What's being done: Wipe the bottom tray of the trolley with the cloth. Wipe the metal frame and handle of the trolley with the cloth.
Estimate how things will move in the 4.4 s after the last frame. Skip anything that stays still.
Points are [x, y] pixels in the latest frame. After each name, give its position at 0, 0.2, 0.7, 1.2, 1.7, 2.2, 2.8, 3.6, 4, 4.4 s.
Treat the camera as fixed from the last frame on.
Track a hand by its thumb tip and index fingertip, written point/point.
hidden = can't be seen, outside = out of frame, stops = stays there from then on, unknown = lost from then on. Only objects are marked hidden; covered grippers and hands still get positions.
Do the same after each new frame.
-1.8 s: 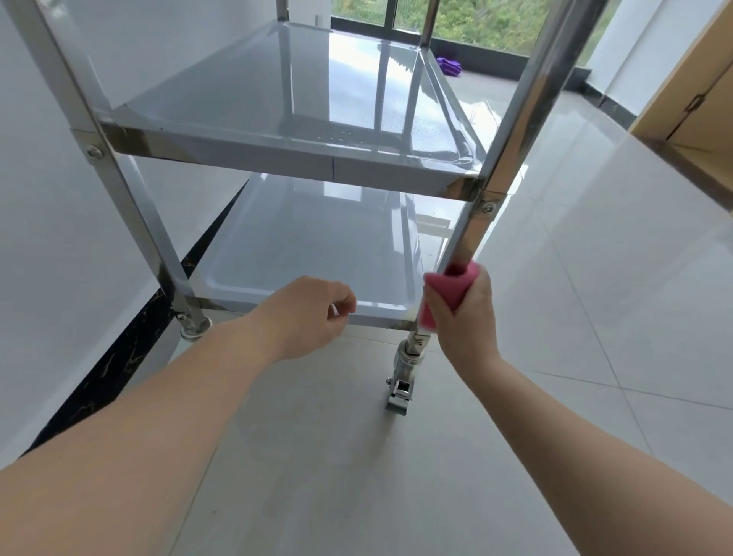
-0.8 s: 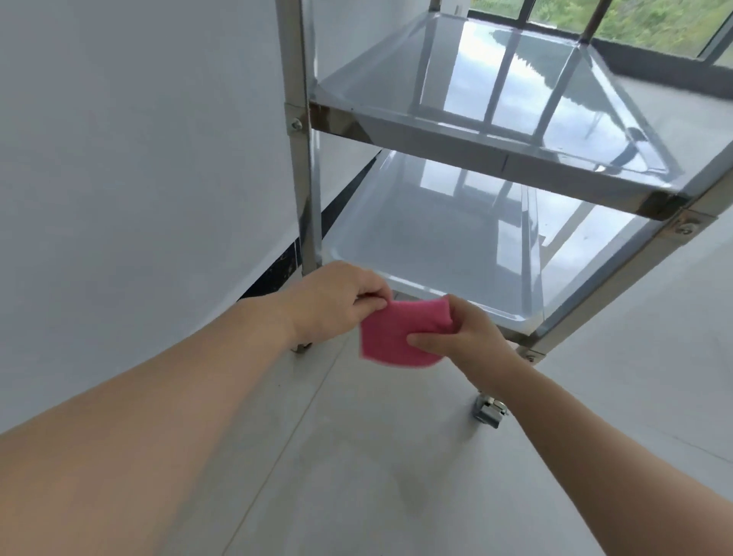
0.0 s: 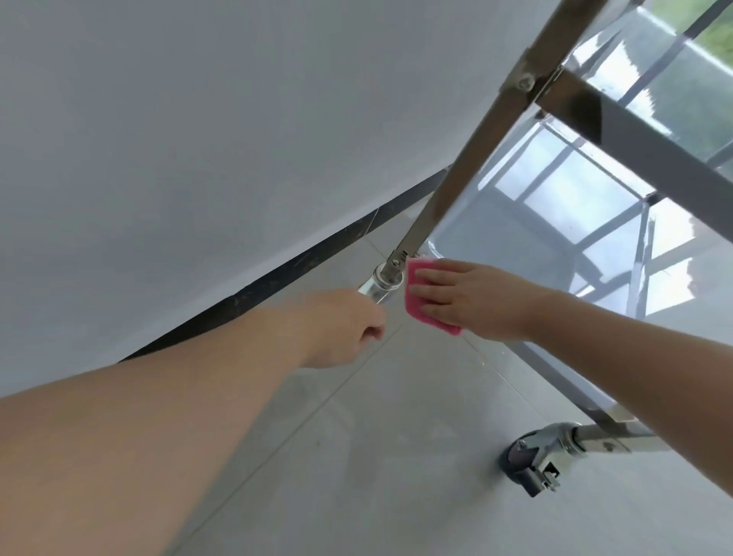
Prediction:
pink cloth: [426, 296] [437, 292] [433, 291] [487, 337] [569, 407] [556, 393] [428, 283] [539, 396] hidden hidden
left hand: [371, 331]/[381, 333] [373, 351]/[385, 354] [361, 403]/[376, 404] [371, 417]/[388, 418] [410, 429]/[431, 431] [395, 427]/[415, 431] [341, 380]/[361, 379] [517, 413]/[514, 365] unknown
right hand: [453, 310]/[431, 304] [461, 309]/[429, 290] [460, 312]/[428, 283] [512, 365]/[480, 329] [583, 441]/[560, 388] [563, 429]/[545, 376] [434, 316]/[419, 273] [590, 417]/[538, 377] unknown

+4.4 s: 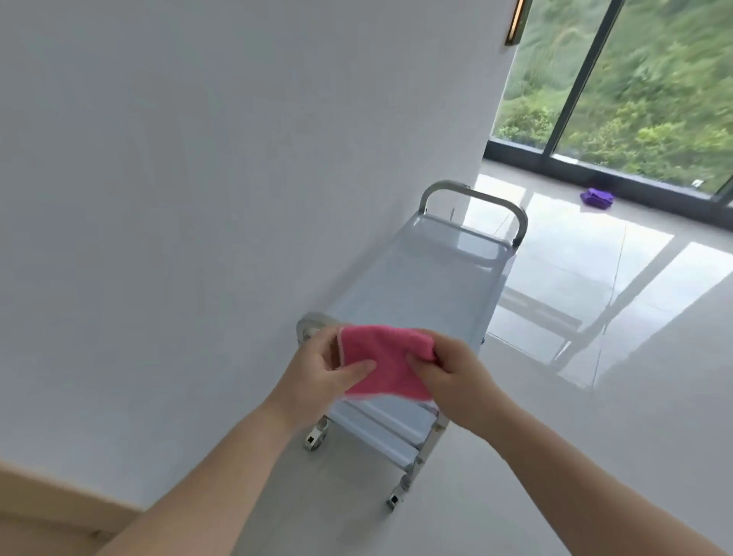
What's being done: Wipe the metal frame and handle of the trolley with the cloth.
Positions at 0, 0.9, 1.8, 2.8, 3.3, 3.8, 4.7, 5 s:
pink cloth: [387, 361] [421, 226] [566, 345] [521, 442] [466, 469] [424, 477] [426, 471] [429, 464]
left hand: [374, 367]/[373, 338] [403, 232]/[404, 220] [571, 370]/[570, 361] [531, 460]/[531, 452] [477, 479]/[473, 479] [473, 494]/[465, 486] [480, 482]/[473, 473] [480, 480]/[474, 472]
right hand: [412, 358]/[386, 344] [434, 223]/[428, 216] [556, 326]/[560, 333] [510, 429]/[521, 443] [459, 458]/[465, 473] [426, 467]/[419, 480] [433, 461]/[426, 478] [436, 455]/[429, 471]

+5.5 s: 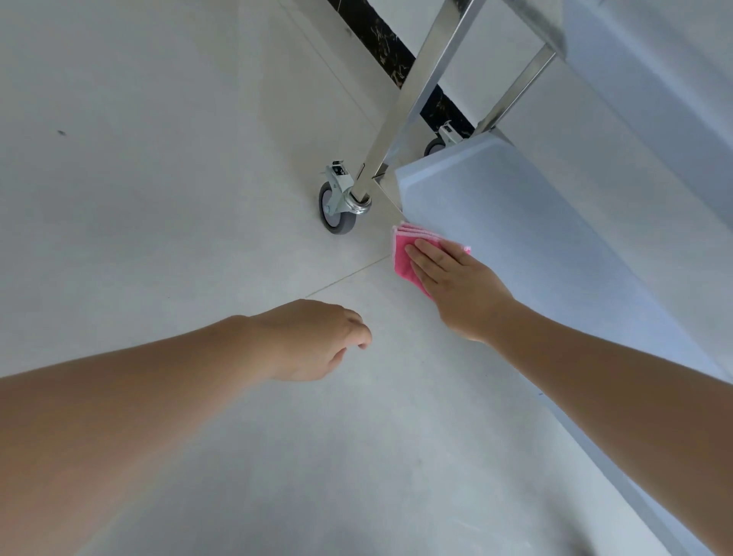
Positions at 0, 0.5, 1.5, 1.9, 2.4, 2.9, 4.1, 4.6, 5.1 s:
pink cloth: [417, 254] [452, 291] [544, 389] [558, 403] [593, 444] [634, 490] outside outside outside
left hand: [345, 342]/[367, 344] [365, 364]/[389, 370] [450, 438]/[463, 451] [485, 454]/[493, 464] [530, 481]/[537, 487] [575, 521]/[580, 527] outside outside outside
right hand: [431, 286]/[408, 248] [466, 323]/[441, 284] [577, 428]/[547, 391] [586, 447]/[552, 403] [623, 491]/[588, 445] [666, 547]/[629, 492] outside outside outside

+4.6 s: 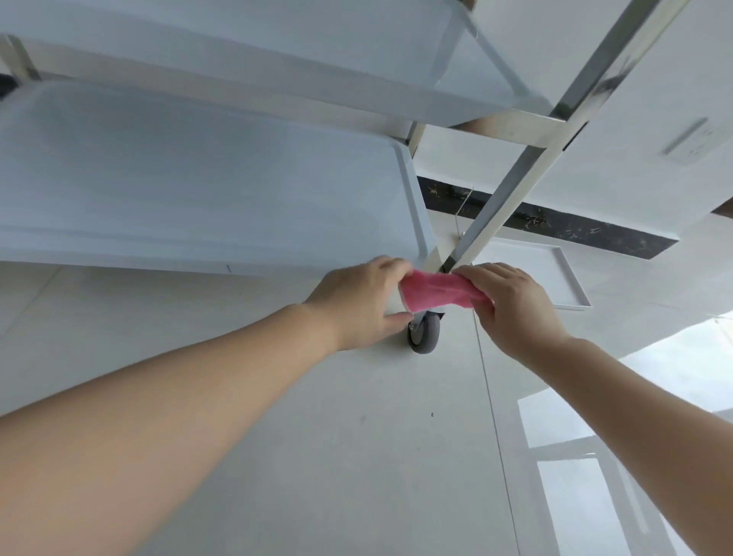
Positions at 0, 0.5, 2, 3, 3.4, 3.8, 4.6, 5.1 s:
pink cloth: [440, 291] [523, 233] [481, 196] [439, 286] [438, 271] [460, 228] [566, 200] [500, 150]
left hand: [411, 312]/[411, 272] [499, 217]/[514, 209] [408, 286]/[430, 288] [379, 308]/[395, 308] [381, 309]/[396, 310] [401, 313]/[415, 311] [535, 301]/[548, 303] [493, 226]/[502, 221]
right hand: [472, 290]/[455, 275] [549, 228]/[537, 220] [473, 189]/[478, 172] [423, 291]/[438, 273] [423, 270]/[433, 254] [451, 226]/[458, 204] [563, 189]/[565, 172] [498, 139]/[499, 130]

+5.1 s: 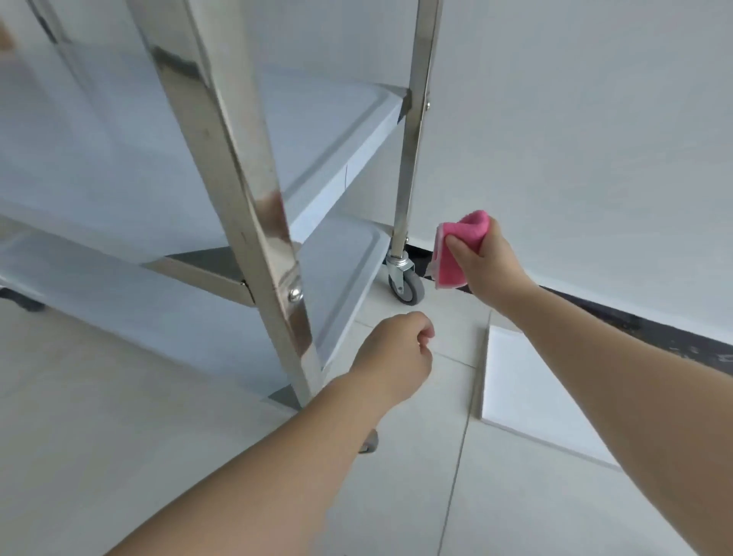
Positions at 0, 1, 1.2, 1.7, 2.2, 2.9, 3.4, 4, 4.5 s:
pink cloth: [457, 246] [412, 140] [408, 142] [409, 206] [406, 216] [437, 176] [449, 256] [432, 298] [417, 286]
left hand: [417, 342]/[433, 337] [397, 255]/[412, 247] [388, 250]/[401, 244] [376, 276]/[390, 269] [365, 293]/[377, 285] [398, 250]/[402, 243] [451, 256]/[453, 247] [395, 298]/[412, 286] [385, 307]/[388, 292]
right hand: [451, 235]/[459, 224] [404, 136]/[413, 123] [399, 138]/[409, 126] [399, 207]/[406, 193] [394, 215]/[403, 209] [426, 174]/[435, 166] [431, 275]/[425, 244] [436, 313]/[441, 289] [422, 286]/[421, 288]

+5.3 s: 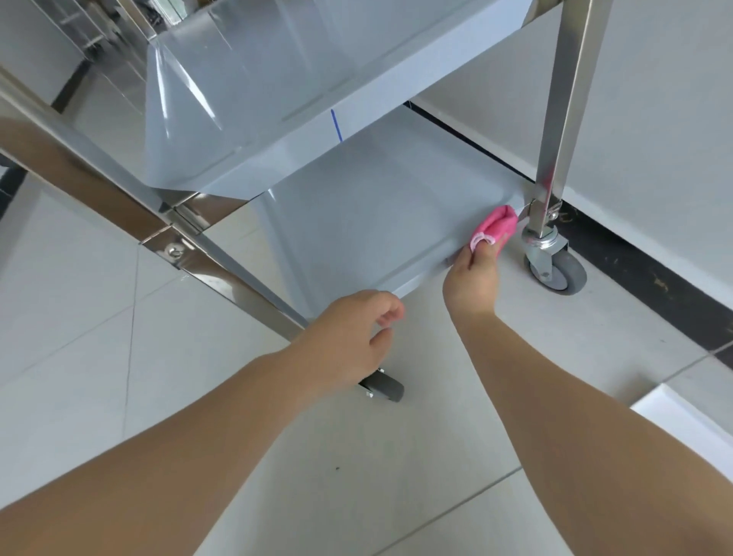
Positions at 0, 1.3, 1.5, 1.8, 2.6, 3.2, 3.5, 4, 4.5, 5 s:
pink cloth: [494, 229] [339, 325] [343, 325] [373, 302] [521, 214] [590, 78] [546, 120] [366, 231] [214, 280] [189, 247]
three-tier steel trolley: [326, 92] [326, 92] [326, 92] [326, 92] [326, 92] [268, 31] [242, 46] [93, 62] [36, 90] [46, 93]
left hand: [386, 326]/[404, 314] [267, 422]/[301, 414] [270, 419]/[304, 409] [286, 409]/[318, 398] [345, 388]/[373, 385] [320, 290]/[327, 293] [272, 294]/[279, 299] [228, 160]/[232, 141] [85, 110]/[50, 124] outside
right hand: [472, 244]/[463, 246] [334, 365]/[329, 330] [343, 375]/[328, 330] [373, 351]/[354, 314] [559, 207]/[525, 189] [636, 2]/[588, 19] [585, 57]/[527, 56] [373, 176]/[382, 209] [226, 234]/[225, 262] [211, 220]/[175, 234]

